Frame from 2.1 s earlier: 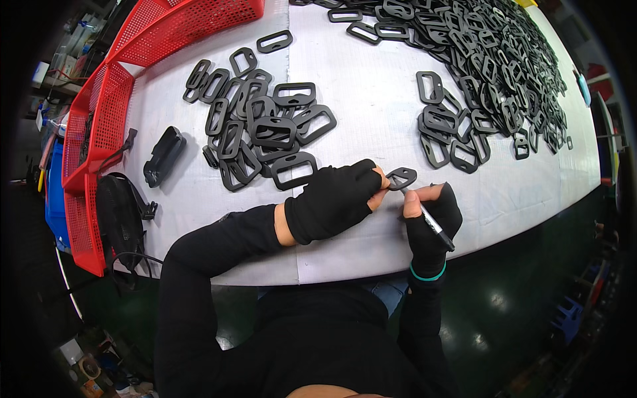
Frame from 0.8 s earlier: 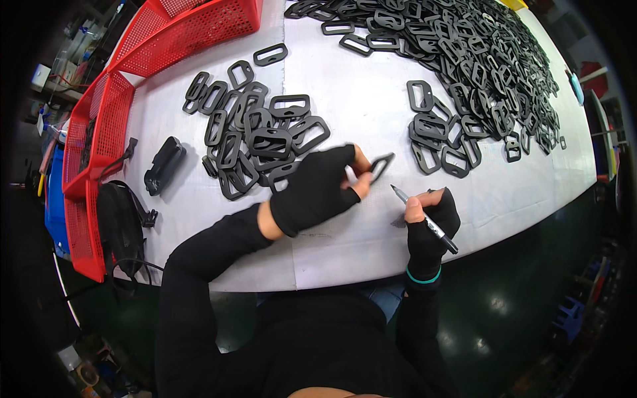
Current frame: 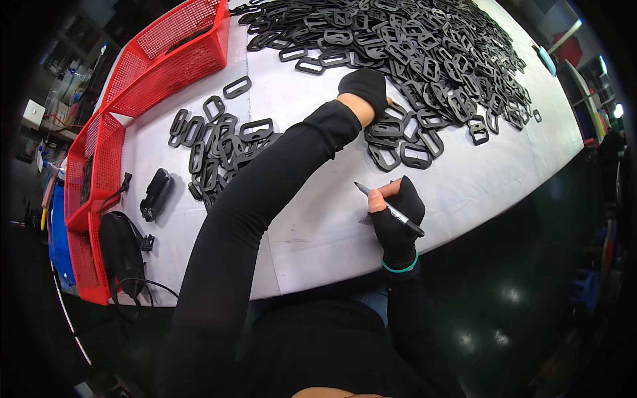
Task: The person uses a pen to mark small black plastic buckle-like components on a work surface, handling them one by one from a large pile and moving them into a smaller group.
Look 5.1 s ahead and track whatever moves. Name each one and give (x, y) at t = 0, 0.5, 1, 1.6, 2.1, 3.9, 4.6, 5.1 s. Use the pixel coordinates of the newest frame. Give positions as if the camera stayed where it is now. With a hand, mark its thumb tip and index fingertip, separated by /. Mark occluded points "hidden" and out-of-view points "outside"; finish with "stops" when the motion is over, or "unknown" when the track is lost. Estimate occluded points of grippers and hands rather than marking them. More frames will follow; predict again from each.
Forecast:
gray and black marker pen: (390, 209) (391, 211) (396, 209) (394, 209) (392, 208) hidden (395, 206) (361, 208)
black plastic buckle: (306, 175) (283, 175) stops
black plastic buckle: hidden hidden (344, 154) (352, 175) (352, 176) (342, 175) (338, 179) (343, 182)
left hand: (394, 104)/(370, 96) (335, 112)/(332, 100) (336, 150)/(334, 143) (344, 183)/(338, 177) (344, 185)/(338, 179) (336, 167)/(347, 155) (336, 195)/(341, 161) (337, 197)/(342, 168)

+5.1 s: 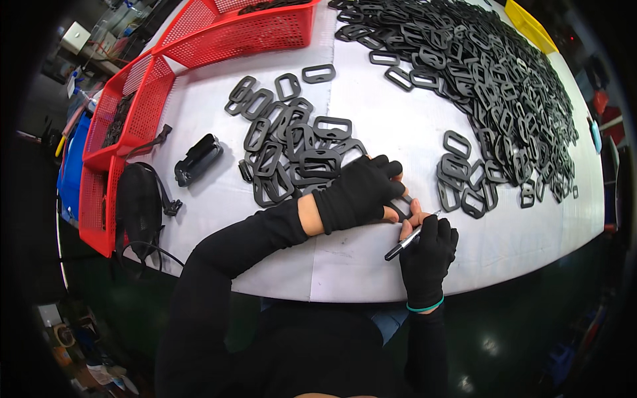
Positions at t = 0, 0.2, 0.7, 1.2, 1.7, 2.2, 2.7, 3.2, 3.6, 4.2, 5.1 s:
gray and black marker pen: (411, 237) (404, 243) (406, 235) (441, 243) (435, 240) (458, 242) (465, 256) (472, 263) (470, 263) (469, 250) (428, 240)
black plastic buckle: (401, 206) (400, 205) (401, 203) (401, 208) (410, 222) (413, 229) (396, 213) (397, 212) (398, 213) (410, 190) (404, 192)
left hand: (392, 219)/(405, 192) (393, 218)/(402, 191) (395, 216)/(400, 190) (406, 211)/(402, 201) (411, 229)/(409, 222) (420, 229)/(420, 222) (400, 222)/(398, 195) (394, 225)/(401, 195) (391, 230)/(403, 198) (397, 187)/(397, 179) (395, 205)/(383, 202)
right hand: (408, 227)/(418, 210) (406, 231)/(418, 212) (408, 225)/(422, 208) (434, 218)/(436, 213) (424, 219)/(421, 218) (457, 204)/(430, 216) (477, 220)/(445, 227) (487, 229)/(457, 230) (485, 229)/(456, 231) (495, 245)/(468, 229) (415, 223)/(421, 227)

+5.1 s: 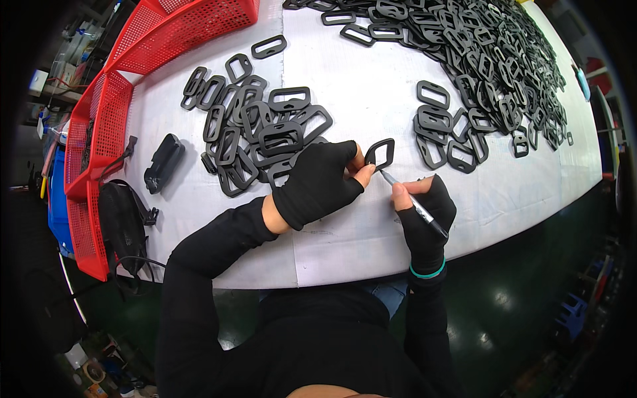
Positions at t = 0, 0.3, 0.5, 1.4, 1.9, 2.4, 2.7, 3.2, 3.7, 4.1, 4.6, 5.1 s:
gray and black marker pen: (415, 205) (414, 204) (413, 203) (427, 204) (418, 203) (437, 205) (437, 206) (428, 207) stops
black plastic buckle: (379, 155) (379, 155) (379, 155) (376, 186) (376, 187) (369, 186) (369, 187) (384, 163) (386, 169) (387, 171) (389, 172) hidden
left hand: (371, 171)/(358, 170) (371, 171)/(358, 170) (371, 170)/(358, 170) (357, 179)/(366, 175) (360, 180)/(366, 175) (358, 178)/(365, 159) (362, 185)/(365, 166) (375, 171)/(367, 166) (375, 181)/(369, 176) (374, 186)/(370, 178) (373, 188)/(370, 177) (358, 96)/(352, 90)

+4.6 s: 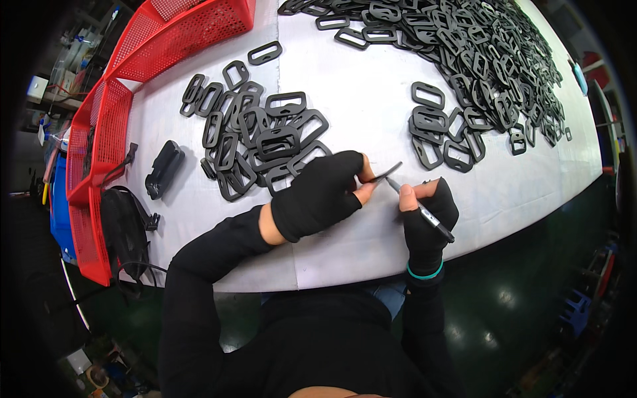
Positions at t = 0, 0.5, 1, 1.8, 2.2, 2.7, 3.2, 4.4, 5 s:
gray and black marker pen: (420, 209) (423, 210) (428, 207) (430, 211) (426, 211) (424, 210) (427, 213) (428, 222) (429, 219)
black plastic buckle: (385, 173) hidden hidden (279, 141) stops
black plastic buckle: (428, 96) (428, 96) (420, 97) (378, 165) (380, 169) (380, 170) (384, 175) (393, 188) (379, 174)
left hand: (369, 189)/(366, 179) (352, 99)/(347, 93) (411, 90)/(412, 83) (370, 166)/(360, 163) (375, 174)/(365, 170) (374, 175)/(365, 171) (378, 186)/(373, 180) (375, 206)/(379, 195) (372, 186)/(360, 181)
right hand: (405, 186)/(414, 196) (408, 188)/(418, 198) (411, 183)/(420, 193) (415, 192)/(423, 199) (409, 194)/(417, 200) (408, 192)/(417, 198) (411, 195)/(419, 201) stops

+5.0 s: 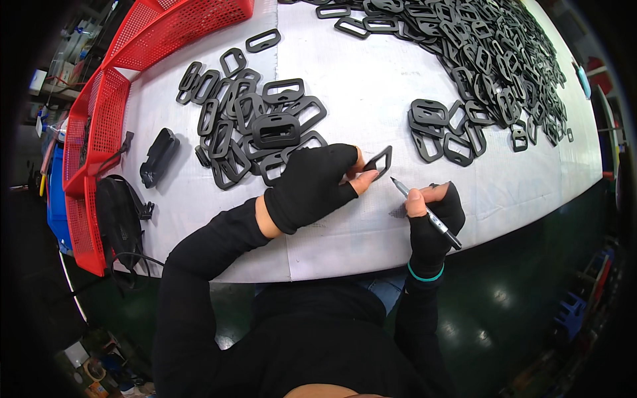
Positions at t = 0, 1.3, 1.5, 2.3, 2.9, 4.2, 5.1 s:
black plastic buckle: (377, 164) (375, 157) (380, 148) (382, 156) (387, 162) (396, 181) (396, 179)
left hand: (370, 177)/(358, 172) (365, 154)/(374, 145) (373, 152)/(371, 144) (377, 165)/(367, 160) (378, 176)/(374, 167) (363, 200)/(378, 187) (369, 197)/(379, 187)

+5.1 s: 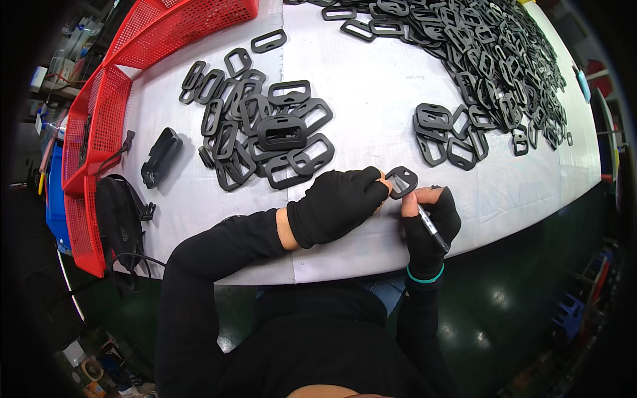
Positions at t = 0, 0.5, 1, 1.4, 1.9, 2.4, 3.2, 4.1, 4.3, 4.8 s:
gray and black marker pen: (429, 223) (428, 224) (427, 228) (426, 225) (437, 217) (434, 214) (443, 205) (434, 220) (428, 218) (426, 220)
black plastic buckle: (400, 182) (400, 183) (401, 183) (401, 183) (389, 162) hidden hidden (332, 137) stops
black plastic buckle: (434, 116) (434, 116) (434, 116) (434, 116) (434, 116) (434, 116) (399, 150) (396, 178) stops
left hand: (373, 200)/(384, 190) (372, 200)/(382, 190) (372, 201)/(383, 189) (372, 201)/(383, 188) (377, 177)/(370, 166) (390, 107)/(386, 102) (389, 149)/(382, 148) (385, 194)/(380, 183) stops
right hand: (406, 194)/(417, 198) (406, 196)/(416, 198) (403, 200)/(417, 199) (403, 199)/(417, 199) (421, 199)/(433, 202) (423, 192)/(432, 199) (431, 185)/(440, 188) (418, 198)/(429, 206) (415, 200)/(423, 207) (410, 199)/(419, 207)

